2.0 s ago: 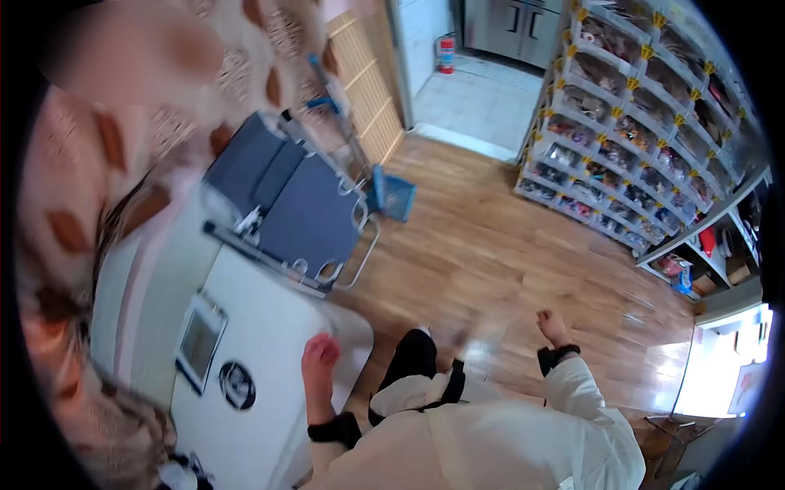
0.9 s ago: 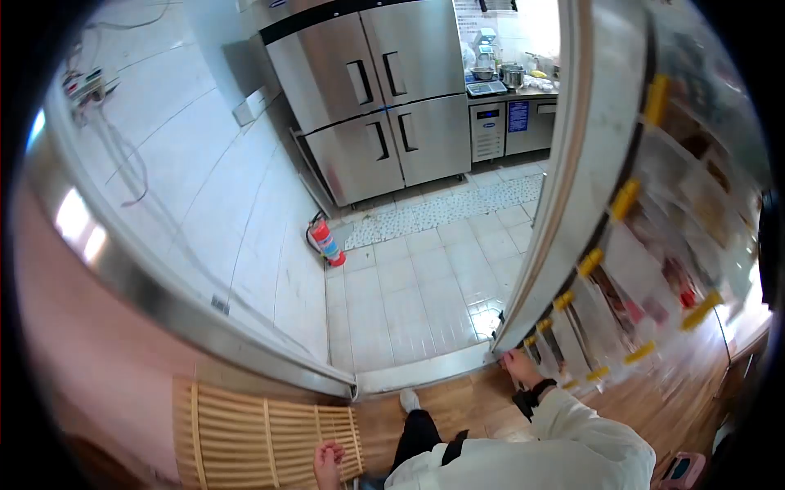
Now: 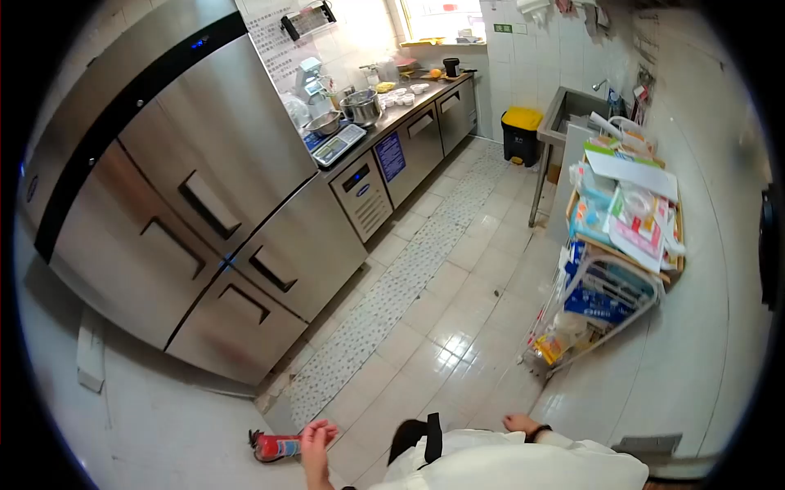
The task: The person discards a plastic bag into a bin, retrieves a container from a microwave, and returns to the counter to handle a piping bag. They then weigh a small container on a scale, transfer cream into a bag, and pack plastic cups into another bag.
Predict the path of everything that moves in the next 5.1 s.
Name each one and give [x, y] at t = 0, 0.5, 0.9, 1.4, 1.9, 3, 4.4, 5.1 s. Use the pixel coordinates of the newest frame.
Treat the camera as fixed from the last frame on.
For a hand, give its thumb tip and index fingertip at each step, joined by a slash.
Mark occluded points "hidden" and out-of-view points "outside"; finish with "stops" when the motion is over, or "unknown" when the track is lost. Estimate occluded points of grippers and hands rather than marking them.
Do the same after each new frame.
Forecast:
clear plastic piping bag: hidden hidden hidden hidden [432, 46] [440, 39] [500, 78] [498, 95]
left hand: [320, 426]/[323, 420] [348, 215]/[353, 214] [392, 152]/[396, 153] [400, 119]/[402, 120] [414, 89]/[415, 89] [427, 52]/[423, 49] [499, 78]/[502, 81] [498, 87]/[498, 92]
right hand: [505, 422]/[505, 421] [510, 357]/[515, 358] [493, 289]/[496, 296] [495, 124]/[495, 129] [499, 115]/[498, 117] [452, 47]/[450, 46] [498, 72]/[494, 73] [506, 78]/[507, 79]

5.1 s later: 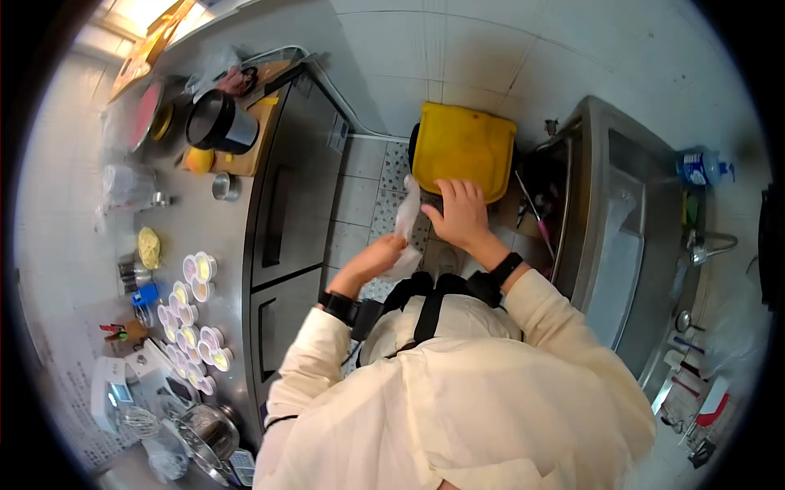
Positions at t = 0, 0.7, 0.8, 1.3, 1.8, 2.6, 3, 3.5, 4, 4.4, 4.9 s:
clear plastic piping bag: [406, 227] [378, 210] [361, 203] [398, 195] [416, 198] [417, 200] [405, 173] [416, 181] [412, 197] [413, 202] [406, 172]
left hand: [404, 238]/[408, 247] [375, 213]/[378, 228] [358, 202]/[364, 216] [401, 195]/[408, 200] [416, 180]/[423, 185] [413, 210]/[413, 222] [394, 190]/[402, 203] [417, 191]/[419, 197] [413, 201]/[409, 211] [414, 216]/[408, 224] [404, 190]/[405, 201]
right hand: [434, 197]/[439, 183] [374, 167]/[378, 144] [374, 158]/[379, 132] [395, 174]/[385, 184] [419, 170]/[415, 170] [434, 154]/[433, 157] [450, 130]/[432, 138] [412, 161]/[408, 171] [426, 140]/[416, 149] [426, 142]/[422, 145] [415, 158]/[396, 170]

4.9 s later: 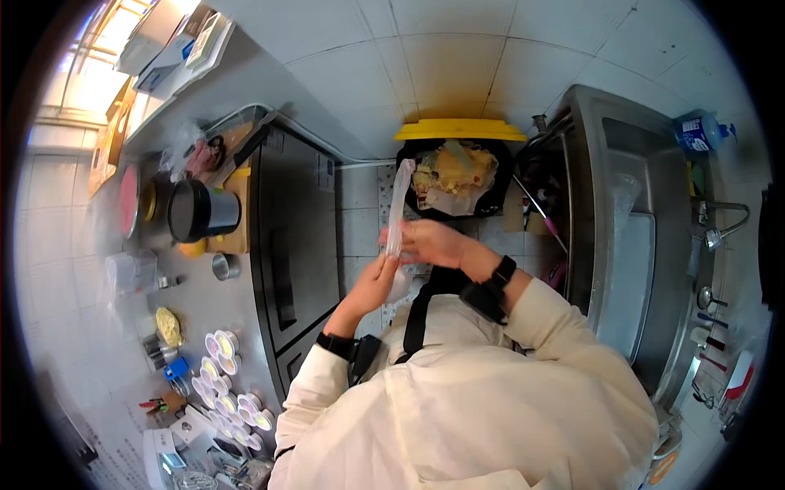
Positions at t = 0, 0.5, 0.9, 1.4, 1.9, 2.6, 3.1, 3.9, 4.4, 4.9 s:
clear plastic piping bag: [396, 227] [388, 239] [411, 245] [416, 230] [419, 240] [442, 275] [420, 194] [468, 168] stops
left hand: [396, 255]/[401, 263] [384, 244]/[383, 262] [414, 245]/[420, 261] [421, 261]/[420, 274] [421, 275]/[415, 284] [399, 172]/[417, 172] [404, 171]/[419, 172] [453, 153]/[470, 154] [456, 158]/[472, 158] [461, 159]/[474, 161]
right hand: [400, 220]/[384, 232] [390, 232]/[380, 241] [398, 215]/[402, 211] [413, 179]/[408, 181] [423, 166]/[419, 172] [404, 220]/[420, 203] [431, 202]/[437, 202] [467, 172]/[471, 167] [470, 179]/[465, 163] [472, 186]/[466, 168]

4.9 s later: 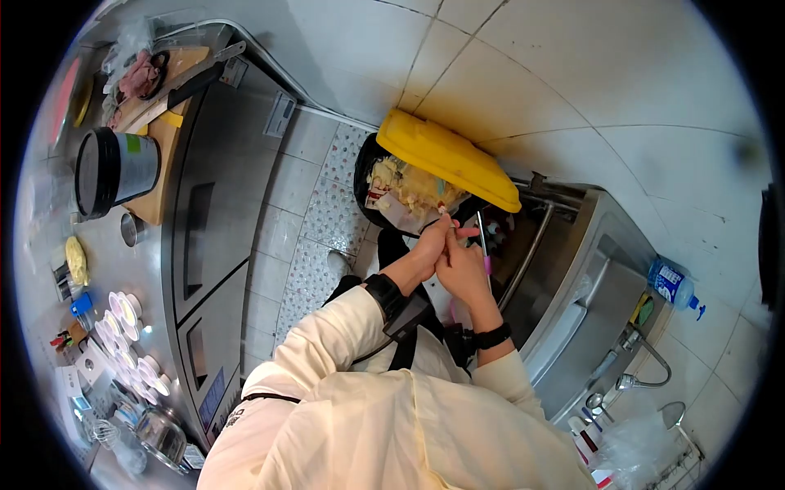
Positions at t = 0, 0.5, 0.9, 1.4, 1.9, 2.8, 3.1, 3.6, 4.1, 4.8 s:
clear plastic piping bag: [445, 225] [445, 233] [449, 230] [454, 231] [460, 236] [448, 237] [452, 239] [458, 228] [462, 245] [349, 269]
left hand: [445, 211]/[458, 220] [438, 211]/[456, 220] [435, 209]/[453, 216] [441, 207]/[463, 215] [450, 216]/[471, 226] [447, 229]/[462, 240] [450, 230]/[468, 240] [316, 271]/[325, 271] [280, 303]/[290, 302] [196, 347]/[197, 337]
right hand: [442, 250]/[445, 222] [450, 236]/[450, 228] [457, 242]/[452, 226] [459, 236]/[458, 229] [467, 239]/[466, 229] [449, 254]/[452, 244] [451, 255]/[452, 246] [457, 238]/[452, 224] [461, 249]/[458, 238] [312, 226]/[318, 212]

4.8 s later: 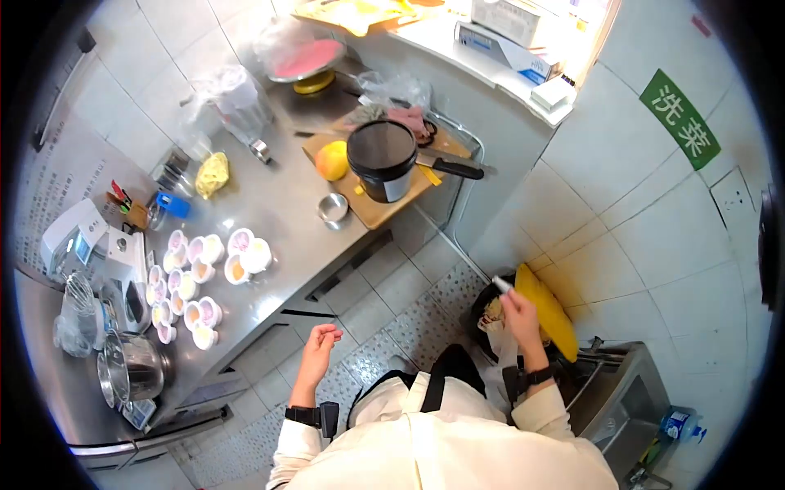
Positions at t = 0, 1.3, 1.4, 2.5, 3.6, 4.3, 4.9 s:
clear plastic piping bag: [507, 333] [435, 115] [448, 134] [393, 70] [445, 374] [522, 379] [476, 363]
left hand: [331, 331]/[334, 325] [361, 89]/[353, 87] [385, 104]/[383, 100] [344, 96]/[336, 76] [439, 315]/[468, 320] [542, 324]/[547, 337] [486, 328]/[492, 336]
right hand: [503, 296]/[503, 291] [429, 125]/[429, 125] [425, 122]/[421, 125] [405, 74]/[375, 81] [453, 354]/[446, 326] [527, 356]/[537, 334] [480, 345]/[484, 337]

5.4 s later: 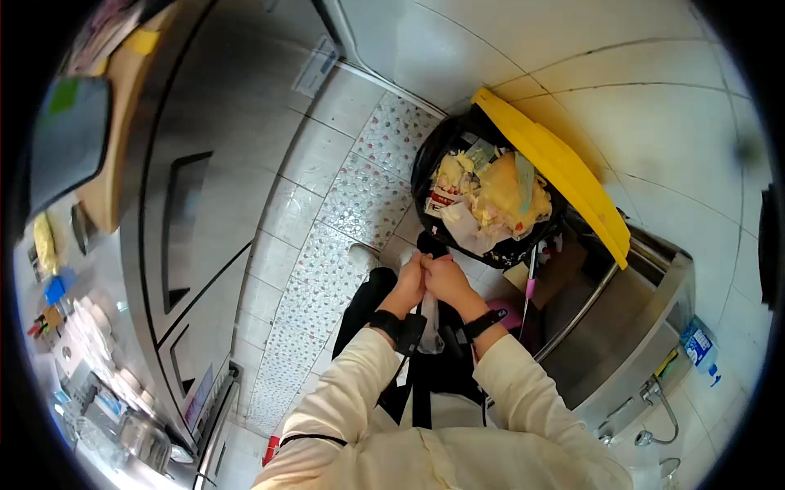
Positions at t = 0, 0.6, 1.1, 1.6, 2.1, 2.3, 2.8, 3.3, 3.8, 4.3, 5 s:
clear plastic piping bag: [429, 309] outside [187, 478] [74, 279] [60, 273] stops
black lidded tub with label: [64, 141] [64, 141] [64, 141] [64, 141] [104, 61] [100, 69] hidden [102, 389] [175, 431] [184, 429] [239, 291]
left hand: [418, 247]/[432, 252] outside unknown
right hand: [428, 267]/[422, 256] outside outside unknown

